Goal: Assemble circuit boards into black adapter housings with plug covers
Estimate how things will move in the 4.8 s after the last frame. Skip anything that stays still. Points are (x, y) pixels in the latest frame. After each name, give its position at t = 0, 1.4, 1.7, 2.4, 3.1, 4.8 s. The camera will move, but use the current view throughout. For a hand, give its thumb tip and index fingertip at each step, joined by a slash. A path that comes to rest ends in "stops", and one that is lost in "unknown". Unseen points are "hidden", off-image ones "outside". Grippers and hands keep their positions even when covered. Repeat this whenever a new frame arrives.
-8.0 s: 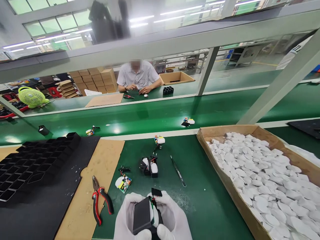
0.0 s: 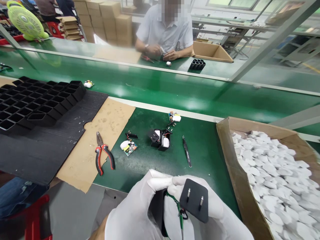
black adapter housing: (157, 211) (161, 186) (185, 171) (187, 177) (178, 174) hidden
circuit board with plug cover: (174, 216) (167, 177) hidden hidden (177, 168) hidden
left hand: (162, 181)/(164, 190) (173, 186)/(165, 165) (158, 184)/(150, 162) (153, 180)/(154, 170) stops
right hand: (189, 224)/(180, 201) (167, 189)/(169, 177) (181, 180)/(186, 163) (196, 177)/(188, 172) (182, 182)/(180, 171) unknown

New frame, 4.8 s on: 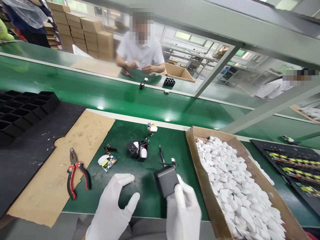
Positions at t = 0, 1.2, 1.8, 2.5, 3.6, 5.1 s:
black adapter housing: hidden (155, 185) (168, 179) (158, 179) (156, 185) (166, 165)
circuit board with plug cover: hidden (155, 178) (158, 177) (162, 176) (156, 180) hidden

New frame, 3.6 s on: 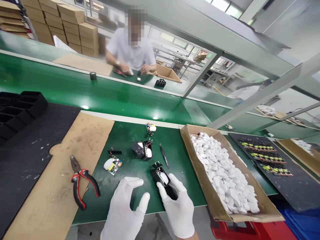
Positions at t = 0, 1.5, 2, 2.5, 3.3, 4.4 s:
black adapter housing: (163, 182) (175, 163) (165, 173) (159, 175) (161, 176) (161, 179)
circuit board with plug cover: (163, 177) hidden (166, 169) (161, 168) (162, 173) (161, 176)
left hand: (141, 190)/(142, 183) (147, 186)/(145, 181) (141, 189)/(141, 183) unknown
right hand: (161, 182)/(165, 171) (181, 171)/(173, 164) (165, 178)/(163, 169) (166, 180)/(165, 172) (159, 180)/(161, 169) (157, 183)/(160, 178)

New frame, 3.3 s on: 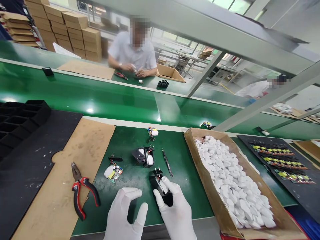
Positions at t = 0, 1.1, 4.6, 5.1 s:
black adapter housing: (161, 187) (162, 190) (106, 101) (106, 101)
circuit board with plug cover: (162, 183) (161, 186) (108, 98) (108, 98)
left hand: (139, 201)/(139, 193) (140, 202)/(140, 194) (28, 168)/(20, 162) outside
right hand: (160, 189)/(161, 177) (158, 192)/(161, 187) unknown

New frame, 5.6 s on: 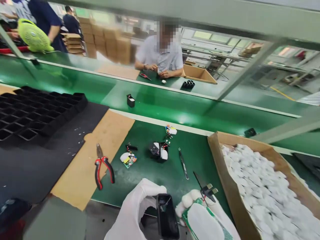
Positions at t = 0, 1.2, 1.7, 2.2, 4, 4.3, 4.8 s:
black adapter housing: (167, 217) (170, 232) (169, 231) (168, 232) (187, 192) (196, 189) (178, 190)
circuit board with plug cover: (205, 221) hidden hidden (184, 236) hidden (205, 189) (179, 185)
left hand: outside/(159, 190) (176, 228)/(174, 203) (174, 223)/(173, 201) (182, 236)/(181, 205) (149, 193)/(148, 178) (148, 194)/(147, 179) (146, 191)/(146, 177)

